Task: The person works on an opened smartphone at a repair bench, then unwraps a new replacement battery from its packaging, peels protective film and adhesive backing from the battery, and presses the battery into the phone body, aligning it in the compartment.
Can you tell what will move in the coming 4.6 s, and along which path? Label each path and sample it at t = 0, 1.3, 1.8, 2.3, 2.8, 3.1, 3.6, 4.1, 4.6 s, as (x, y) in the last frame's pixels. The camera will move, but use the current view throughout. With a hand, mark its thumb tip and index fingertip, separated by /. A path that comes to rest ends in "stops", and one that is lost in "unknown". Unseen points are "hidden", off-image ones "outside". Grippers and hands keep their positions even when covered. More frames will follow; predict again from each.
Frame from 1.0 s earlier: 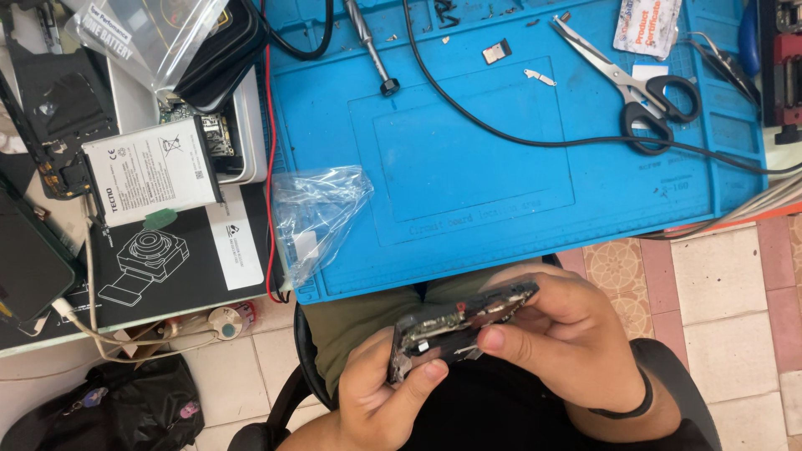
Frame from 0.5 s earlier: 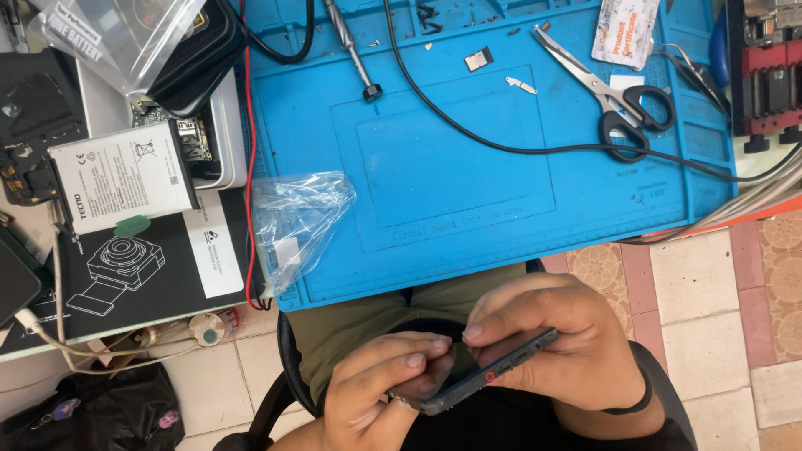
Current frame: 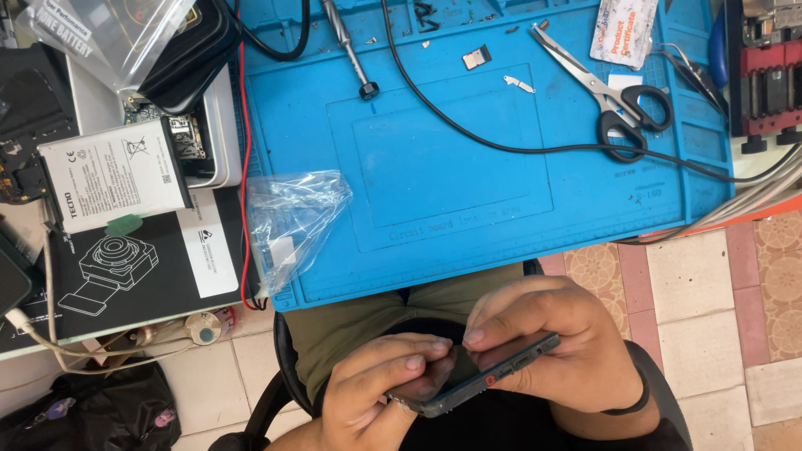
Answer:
opened black smartphone: (471, 376) (484, 389) (517, 343) (503, 332) (500, 343) (493, 346) (475, 340) (483, 357) (495, 393)
left hand: (425, 383)/(421, 357) (431, 393)/(424, 363) (463, 394)/(454, 351) (465, 377)/(450, 339) (457, 383)/(444, 345) (457, 385)/(443, 347) (444, 383)/(438, 344) (436, 388)/(436, 349) (436, 396)/(439, 364)
right hand: (489, 384)/(480, 343) (501, 381)/(491, 346) (555, 320)/(508, 312) (502, 333)/(507, 305) (515, 352)/(502, 318) (518, 353)/(505, 321) (507, 355)/(506, 325) (503, 370)/(498, 332) (503, 380)/(507, 356)

